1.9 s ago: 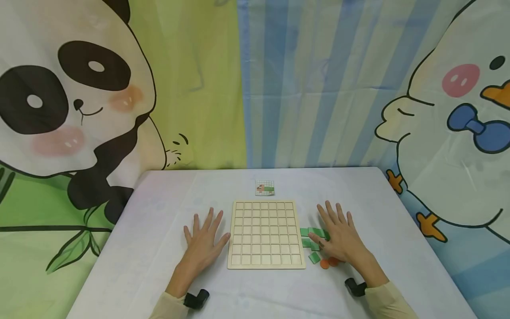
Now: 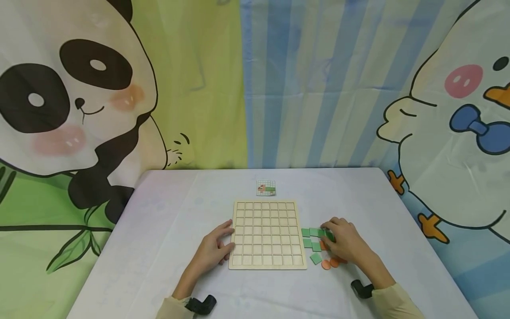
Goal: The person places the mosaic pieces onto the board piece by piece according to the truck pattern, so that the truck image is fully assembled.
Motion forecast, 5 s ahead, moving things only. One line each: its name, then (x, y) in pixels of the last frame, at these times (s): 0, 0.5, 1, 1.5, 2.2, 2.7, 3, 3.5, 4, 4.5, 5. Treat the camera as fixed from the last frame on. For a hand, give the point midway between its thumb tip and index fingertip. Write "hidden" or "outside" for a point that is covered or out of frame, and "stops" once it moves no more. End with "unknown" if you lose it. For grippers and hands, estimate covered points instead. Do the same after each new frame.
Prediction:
green square tile: (321, 233) (323, 233) (324, 233) (322, 232) (315, 228) (307, 229) (304, 229) (297, 230) stops
right hand: (320, 236) (322, 236) (322, 237) (322, 236) (316, 232) (308, 232) (303, 233) (297, 233) (294, 232) (293, 232) (299, 232)

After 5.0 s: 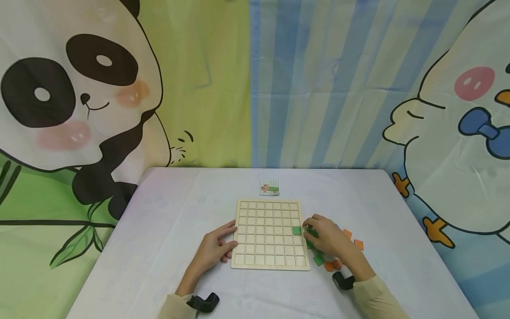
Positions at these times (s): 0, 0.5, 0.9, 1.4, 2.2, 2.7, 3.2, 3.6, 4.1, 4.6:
green square tile: (334, 237) (334, 237) (334, 237) (333, 238) (331, 236) (331, 234) (330, 234) (324, 233) (314, 235) (306, 239)
right hand: (302, 233) (318, 234) (328, 237) (332, 242) (331, 241) (331, 240) (330, 238) (324, 238) (314, 239) (305, 242)

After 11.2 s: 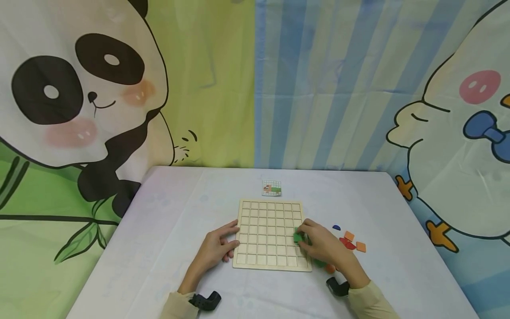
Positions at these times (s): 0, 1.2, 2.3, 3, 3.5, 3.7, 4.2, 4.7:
right hand: (296, 241) (288, 244) (311, 239) (313, 238) (313, 238) (313, 238) (313, 237) (309, 235)

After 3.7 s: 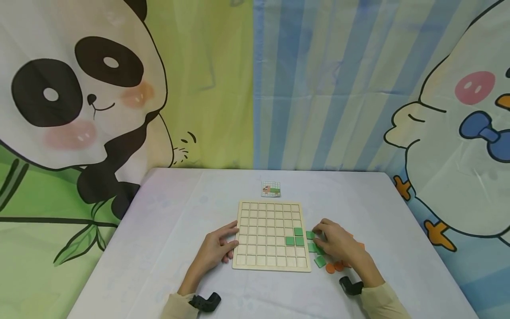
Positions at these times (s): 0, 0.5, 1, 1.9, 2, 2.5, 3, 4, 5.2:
green square tile: (311, 235) (310, 233) (306, 231) (306, 231) (306, 231) (306, 231) (305, 230) (289, 231) (289, 231)
right hand: (312, 238) (312, 238) (308, 235) (307, 234) (308, 234) (307, 233) (306, 232) (289, 234) (315, 245)

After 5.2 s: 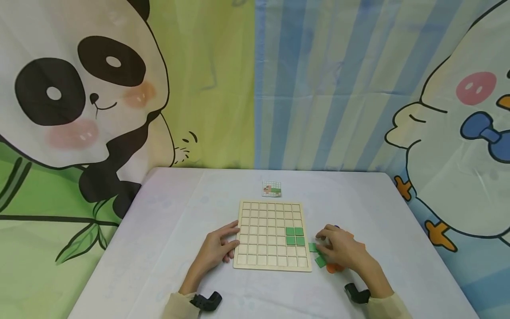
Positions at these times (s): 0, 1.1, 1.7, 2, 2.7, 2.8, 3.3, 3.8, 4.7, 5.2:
green square tile: (313, 247) (313, 246) (314, 243) (309, 241) (295, 241) (292, 241) (286, 239) (282, 239) stops
right hand: (316, 245) (314, 251) (315, 247) (311, 245) (296, 246) (293, 245) (286, 244) (282, 244) (282, 244) (288, 241)

